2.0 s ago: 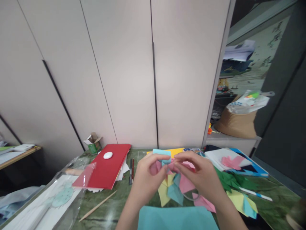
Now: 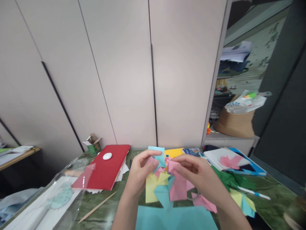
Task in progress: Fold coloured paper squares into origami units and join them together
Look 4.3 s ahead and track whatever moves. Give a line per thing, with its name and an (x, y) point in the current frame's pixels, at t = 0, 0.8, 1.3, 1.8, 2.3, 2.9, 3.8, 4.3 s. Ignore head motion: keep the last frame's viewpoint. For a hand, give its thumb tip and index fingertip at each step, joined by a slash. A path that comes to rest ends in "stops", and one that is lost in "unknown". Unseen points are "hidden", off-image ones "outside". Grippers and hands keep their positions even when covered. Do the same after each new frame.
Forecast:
multicoloured modular origami assembly: (166, 178) (165, 177) (166, 177) (166, 177) (165, 175) (164, 173) (164, 174) (162, 172)
left hand: (159, 160)/(160, 155) (156, 158)/(157, 152) (157, 157)/(157, 152) (158, 158)/(159, 153) (157, 157)/(158, 151) (153, 155)/(154, 149) (153, 153)/(153, 147) (155, 155)/(155, 149)
right hand: (174, 165)/(169, 164) (181, 174)/(172, 163) (174, 164)/(170, 157) (173, 163)/(168, 157) (178, 179)/(171, 158) (178, 164)/(186, 169) (177, 169)/(173, 176) (176, 160)/(175, 172)

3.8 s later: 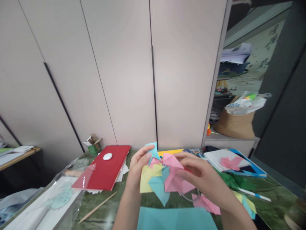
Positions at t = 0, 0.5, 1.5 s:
multicoloured modular origami assembly: (164, 174) (162, 171) (174, 168)
left hand: (153, 153)/(153, 147) (155, 155)/(155, 149) (151, 154)/(143, 135)
right hand: (176, 169)/(173, 175) (175, 159)/(175, 172) (183, 153)/(182, 159)

